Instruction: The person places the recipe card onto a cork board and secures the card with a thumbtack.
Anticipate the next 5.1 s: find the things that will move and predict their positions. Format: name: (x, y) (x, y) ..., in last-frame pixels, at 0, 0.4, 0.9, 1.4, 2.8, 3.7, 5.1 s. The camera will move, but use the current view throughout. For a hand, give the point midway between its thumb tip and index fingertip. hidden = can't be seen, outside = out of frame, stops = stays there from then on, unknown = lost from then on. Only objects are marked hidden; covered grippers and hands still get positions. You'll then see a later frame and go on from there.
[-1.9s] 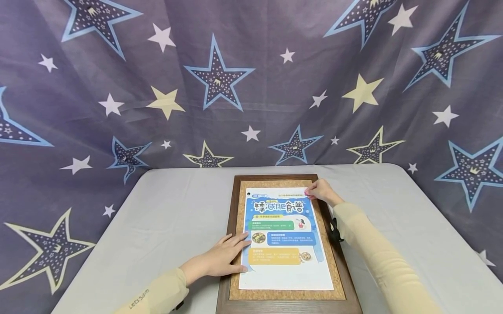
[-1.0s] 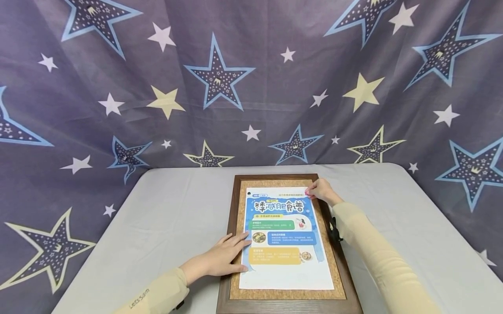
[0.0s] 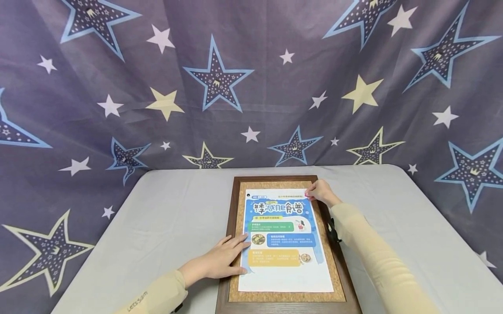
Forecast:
orange thumbtack: hidden hidden (347, 221) (347, 221) (346, 221) (346, 222) (313, 229)
right hand: (300, 194) (300, 194) (305, 193) (316, 202) (340, 222) (340, 223) (307, 228)

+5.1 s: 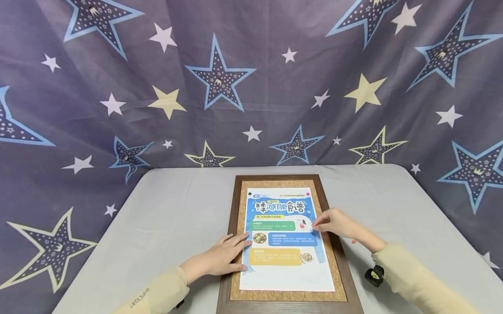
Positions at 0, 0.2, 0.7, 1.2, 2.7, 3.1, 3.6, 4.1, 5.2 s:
orange thumbtack: (314, 229) (305, 232) (290, 247) (276, 259) (253, 280) (252, 282) stops
right hand: (308, 227) (300, 232) (284, 244) (271, 256) (248, 277) (246, 278) stops

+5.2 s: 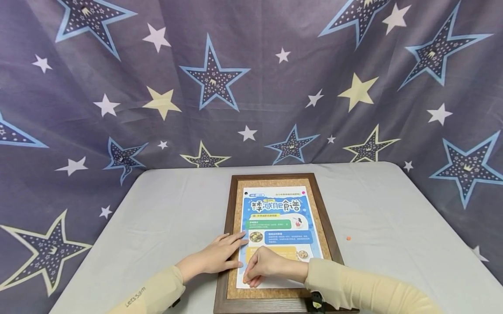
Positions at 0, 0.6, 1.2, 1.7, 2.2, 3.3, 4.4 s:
right hand: (240, 278) (241, 278) (241, 279) (245, 277) (255, 272) (287, 246) (331, 230)

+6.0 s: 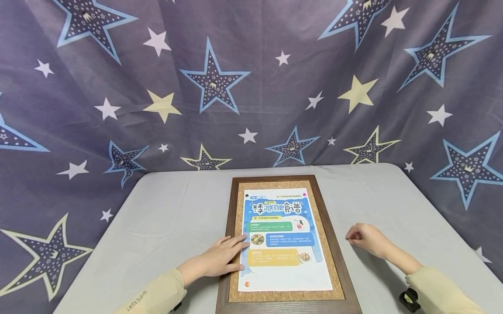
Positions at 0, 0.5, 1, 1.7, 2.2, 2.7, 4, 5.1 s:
orange thumbtack: (348, 240) (349, 240) (349, 240) (344, 243) (339, 246) (332, 251) (323, 278) (323, 285)
right hand: (342, 240) (343, 241) (344, 241) (341, 242) (333, 244) (327, 250) (318, 276) (320, 283)

